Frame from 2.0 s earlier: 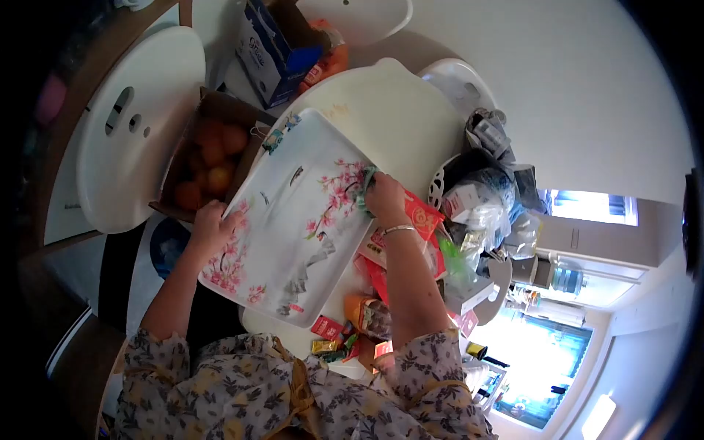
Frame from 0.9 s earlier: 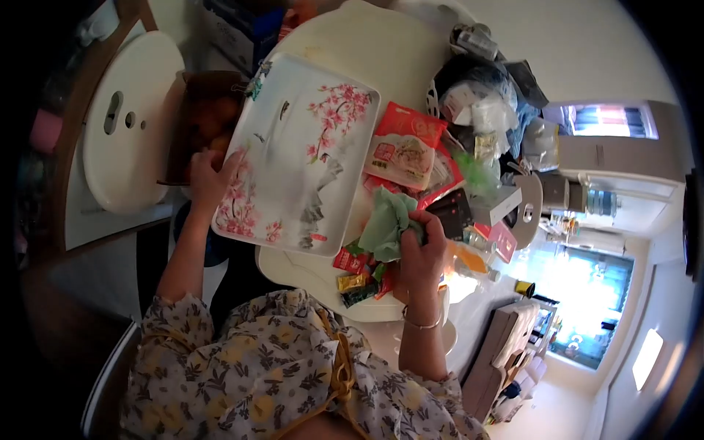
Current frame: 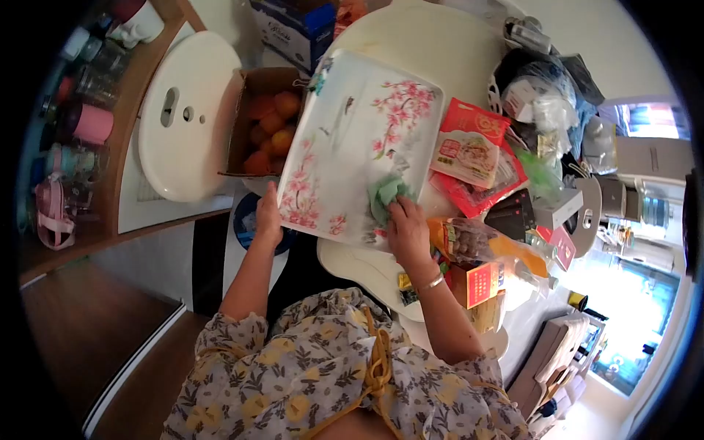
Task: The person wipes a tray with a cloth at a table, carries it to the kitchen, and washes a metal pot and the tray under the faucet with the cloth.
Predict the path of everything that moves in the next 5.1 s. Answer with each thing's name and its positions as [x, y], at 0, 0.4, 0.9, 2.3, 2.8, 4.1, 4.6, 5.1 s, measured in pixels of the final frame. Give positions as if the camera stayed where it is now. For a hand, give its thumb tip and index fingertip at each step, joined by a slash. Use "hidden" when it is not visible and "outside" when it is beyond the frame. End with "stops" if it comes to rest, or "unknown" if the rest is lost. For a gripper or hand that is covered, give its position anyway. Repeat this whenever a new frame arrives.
green cloth: [386, 197] [321, 212] [284, 193] [358, 232] [410, 251] [422, 417] outside [485, 433]
left hand: [270, 180]/[289, 189] [266, 188]/[283, 192] [270, 185]/[290, 192] [275, 190]/[289, 198] [354, 206]/[350, 172] [429, 311]/[434, 307] [484, 418]/[486, 414] [528, 380]/[528, 378]
right hand: [396, 222]/[391, 205] [336, 233]/[328, 223] [292, 194]/[289, 185] [366, 222]/[358, 210] [427, 243]/[410, 228] [435, 415]/[436, 403] outside [486, 435]/[492, 431]

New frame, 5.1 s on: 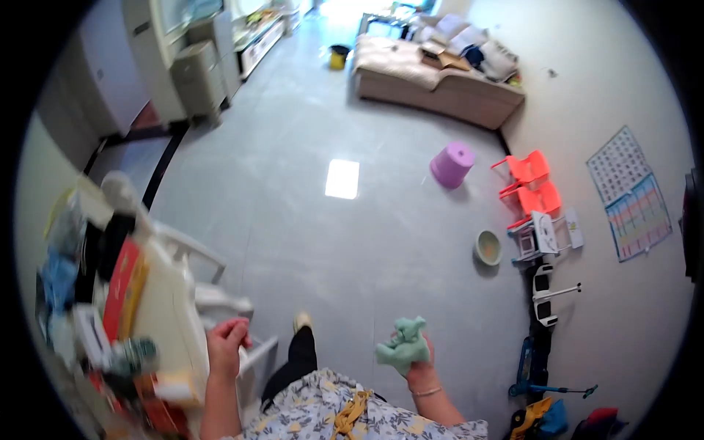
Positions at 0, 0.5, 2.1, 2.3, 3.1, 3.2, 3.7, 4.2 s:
green cloth: [404, 344] [407, 202] hidden [370, 22] [381, 16] [379, 14] [370, 13] [369, 15]
left hand: [243, 325]/[245, 321] [260, 151]/[260, 155] unknown
right hand: [418, 327]/[404, 327] [420, 193]/[409, 187] unknown

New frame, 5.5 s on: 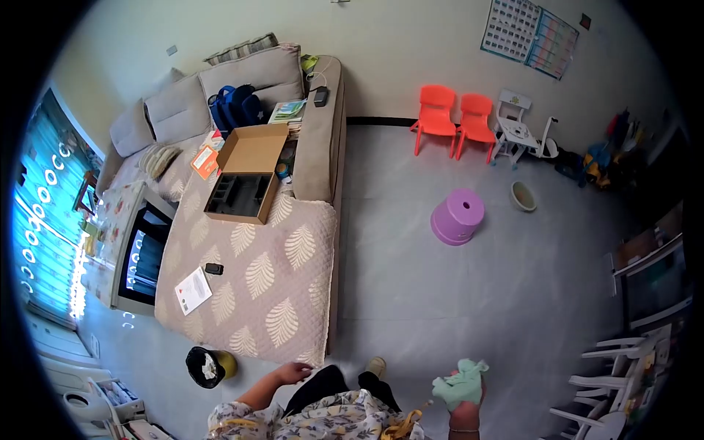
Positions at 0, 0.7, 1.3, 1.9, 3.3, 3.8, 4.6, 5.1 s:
green cloth: [460, 384] [487, 261] [500, 176] [456, 124] [393, 63] [381, 57] [370, 55] [368, 57]
dark gray power bank: [320, 97] [320, 97] [320, 97] [320, 97] [336, 92] [330, 82] [339, 79] [345, 81]
white charging cable: [322, 75] [322, 75] [322, 75] [322, 75] [322, 75] [323, 68] [325, 56] [320, 52]
left hand: [309, 374]/[310, 370] [320, 278]/[317, 279] [373, 194]/[369, 197] [343, 140]/[338, 142] [358, 58]/[361, 67] [356, 51]/[359, 56] [342, 50]/[343, 52] [315, 48]/[314, 50]
right hand: [475, 373]/[460, 365] [505, 249]/[494, 245] [512, 168]/[506, 171] [457, 120]/[459, 118] [377, 61]/[378, 48] [364, 52]/[364, 45] [366, 48]/[367, 51] [364, 49]/[365, 53]

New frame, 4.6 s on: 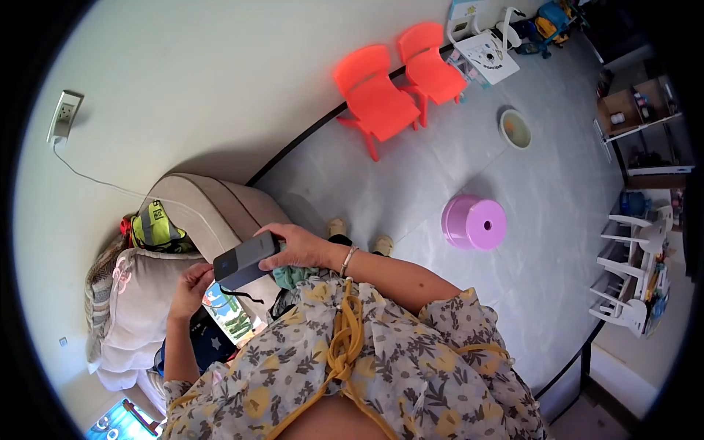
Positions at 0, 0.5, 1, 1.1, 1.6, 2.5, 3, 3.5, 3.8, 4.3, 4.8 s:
green cloth: [295, 276] [290, 276] [288, 279] [288, 279] [288, 277] [277, 288] [275, 295] [277, 296] [293, 276] [303, 267] [320, 244]
dark gray power bank: [246, 261] [253, 255] [249, 268] [249, 266] [247, 265] [233, 270] [236, 273] [234, 273] [228, 282] [239, 283] [231, 279]
white charging cable: [165, 200] [145, 197] [177, 167] [173, 162] [138, 200] [150, 193] [149, 185] [149, 185] [173, 168] [172, 176] [172, 176]
left hand: [212, 274]/[214, 269] [168, 293]/[170, 292] [194, 286]/[192, 280] [197, 287]/[195, 280] [200, 283]/[198, 277] [196, 287]/[191, 267] [225, 300]/[215, 257] [221, 291]/[219, 261] [217, 279]/[225, 268] [234, 283]/[242, 274] [209, 273]/[211, 252]
right hand: [264, 270]/[258, 242] [260, 265]/[258, 241] [261, 263]/[252, 254] [261, 259]/[251, 253] [262, 252]/[252, 253] [249, 274]/[243, 252] [252, 287]/[241, 256] [254, 286]/[240, 249] [271, 265]/[267, 232] [280, 253]/[284, 235] [302, 221]/[303, 213]

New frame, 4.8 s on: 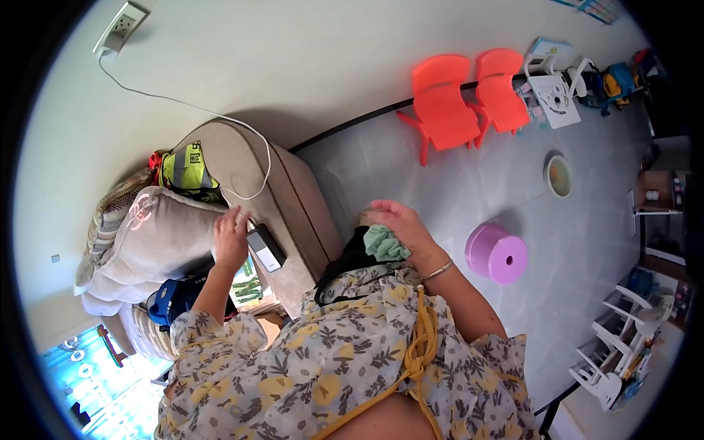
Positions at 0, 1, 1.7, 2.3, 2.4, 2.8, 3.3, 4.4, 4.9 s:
green cloth: [384, 243] [479, 265] [459, 256] [457, 261] [454, 261] [445, 251] [442, 253] [506, 359] [522, 397]
dark gray power bank: [265, 249] [266, 244] [261, 242] [256, 231] [257, 232] [263, 235] [258, 248] hidden hidden
left hand: [243, 236]/[252, 215] [281, 256]/[262, 260] [278, 258]/[256, 257] [272, 246]/[251, 245] [273, 248]/[252, 246] [277, 252]/[254, 248] [274, 261]/[254, 260] [444, 211]/[444, 198] [507, 309]/[505, 298]
right hand: [374, 215]/[373, 206] [484, 241]/[476, 239] [462, 229]/[453, 227] [458, 238]/[451, 234] [455, 236]/[449, 233] [448, 221]/[443, 217] [444, 224]/[438, 222] [519, 347]/[516, 342] [527, 398]/[532, 392]

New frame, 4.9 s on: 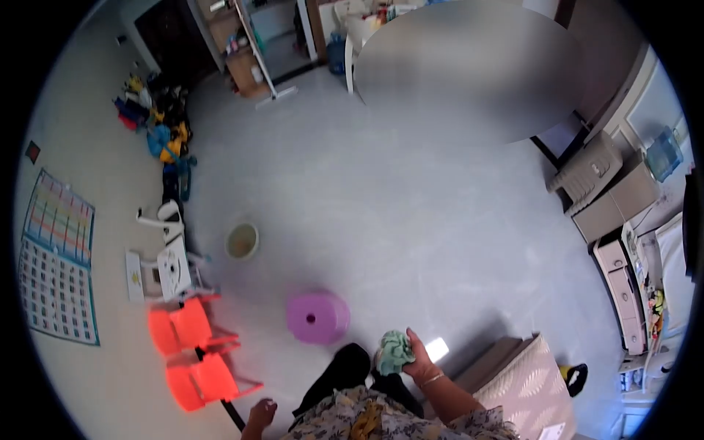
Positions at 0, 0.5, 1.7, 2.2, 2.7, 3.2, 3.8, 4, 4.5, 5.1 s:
white tray with pink blossom print: hidden hidden [366, 9] [366, 9] [366, 9] [366, 9] [369, 9] [369, 9] outside [329, 3]
green cloth: [394, 352] [439, 216] hidden [344, 32] [323, 10] outside [351, 1] outside outside outside
left hand: [274, 403]/[269, 399] [273, 255]/[270, 256] unknown
right hand: [406, 329]/[388, 334] [446, 205]/[436, 203] unknown

